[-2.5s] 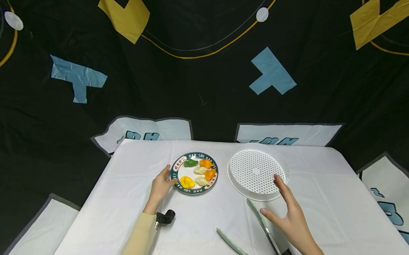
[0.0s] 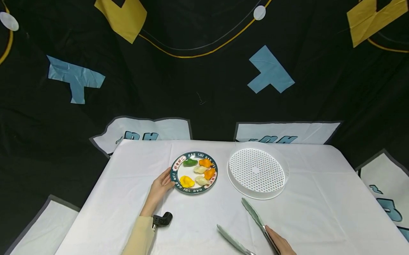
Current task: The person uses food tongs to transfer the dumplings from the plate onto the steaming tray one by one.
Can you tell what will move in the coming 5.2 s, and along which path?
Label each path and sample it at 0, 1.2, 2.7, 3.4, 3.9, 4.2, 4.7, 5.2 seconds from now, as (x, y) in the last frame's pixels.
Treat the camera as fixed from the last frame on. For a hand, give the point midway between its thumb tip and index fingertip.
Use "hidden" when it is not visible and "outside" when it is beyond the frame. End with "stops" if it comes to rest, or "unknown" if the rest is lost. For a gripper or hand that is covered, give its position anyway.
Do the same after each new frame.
green-tipped food tongs: hidden (228, 207) (203, 192) (203, 188) (204, 185) (207, 181) (223, 173) (249, 165)
yellow dumpling: (187, 182) (187, 182) (187, 182) (188, 181) (187, 178) (189, 174) (202, 168) (230, 157)

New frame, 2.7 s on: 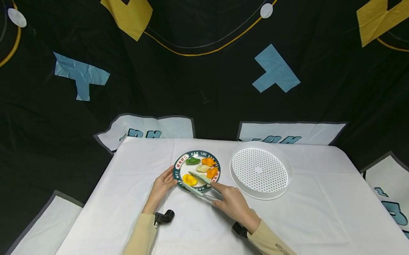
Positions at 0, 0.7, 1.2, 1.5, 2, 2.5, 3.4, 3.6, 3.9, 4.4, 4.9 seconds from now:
green-tipped food tongs: (206, 191) (206, 187) (206, 185) (210, 180) (226, 173) (253, 165) (284, 166) (285, 166) (285, 168) (283, 167) (268, 167)
yellow dumpling: (190, 180) (191, 179) (190, 177) (192, 172) (205, 166) (233, 156) (267, 156) (268, 157) (270, 161) stops
right hand: (207, 191) (206, 190) (208, 187) (212, 183) (227, 177) (253, 170) (286, 171) (287, 172) (288, 173) (284, 173) (269, 172)

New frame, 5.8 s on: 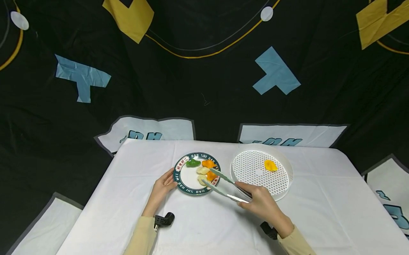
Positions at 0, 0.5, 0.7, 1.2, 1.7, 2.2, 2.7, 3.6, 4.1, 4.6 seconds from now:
green-tipped food tongs: (230, 189) (221, 190) (220, 190) (217, 189) (215, 189) (215, 187) (217, 190) (215, 187) (222, 179) (241, 173)
white dumpling: (203, 181) (203, 181) (203, 181) (203, 181) (203, 182) (204, 181) (203, 182) (199, 180) (202, 171) (222, 161)
right hand: (232, 192) (223, 193) (221, 193) (218, 192) (217, 192) (217, 191) (219, 193) (218, 191) (225, 184) (243, 177)

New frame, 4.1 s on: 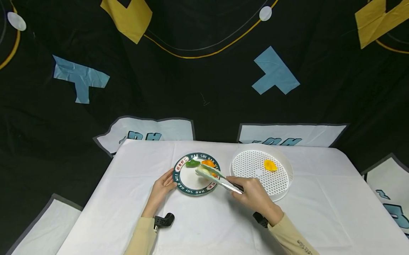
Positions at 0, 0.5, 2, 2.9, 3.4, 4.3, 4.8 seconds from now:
green-tipped food tongs: (222, 179) (240, 173) (269, 164) (249, 171) (229, 176) (218, 178) (215, 177)
white dumpling: (202, 171) (221, 162) (252, 158) stops
right hand: (224, 184) (242, 177) (270, 171) (249, 176) (232, 181) (219, 181) (216, 179)

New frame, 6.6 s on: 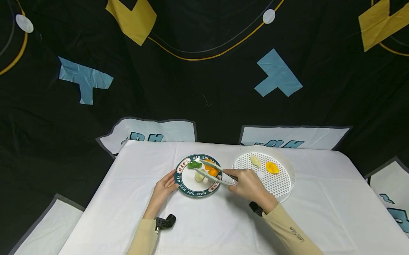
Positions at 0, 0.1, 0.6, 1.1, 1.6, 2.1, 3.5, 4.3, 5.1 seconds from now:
green-tipped food tongs: (219, 174) (221, 173) (240, 168) (257, 167) (267, 169) (270, 170) (239, 169) (225, 172) (222, 172)
orange dumpling: (213, 172) (215, 171) (233, 165) (249, 164) (259, 166) (258, 170) stops
right hand: (222, 178) (223, 177) (241, 173) (258, 173) (268, 175) (272, 175) (241, 175) (228, 175) (225, 175)

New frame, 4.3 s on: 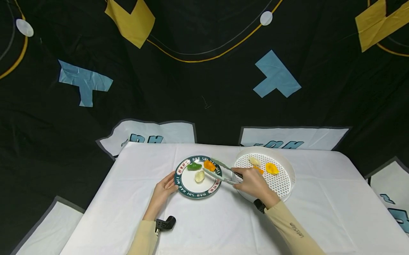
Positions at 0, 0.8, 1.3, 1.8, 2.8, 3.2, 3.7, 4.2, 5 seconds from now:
green-tipped food tongs: (225, 173) (222, 173) (224, 172) (224, 174) (225, 174) (229, 172) (244, 170) (261, 172) (284, 184)
orange dumpling: (210, 166) (208, 166) (208, 167) (207, 168) (207, 167) (208, 165) (222, 161) (239, 161) (256, 172)
right hand: (228, 176) (225, 176) (227, 176) (227, 177) (228, 177) (232, 176) (247, 176) (265, 179) (285, 191)

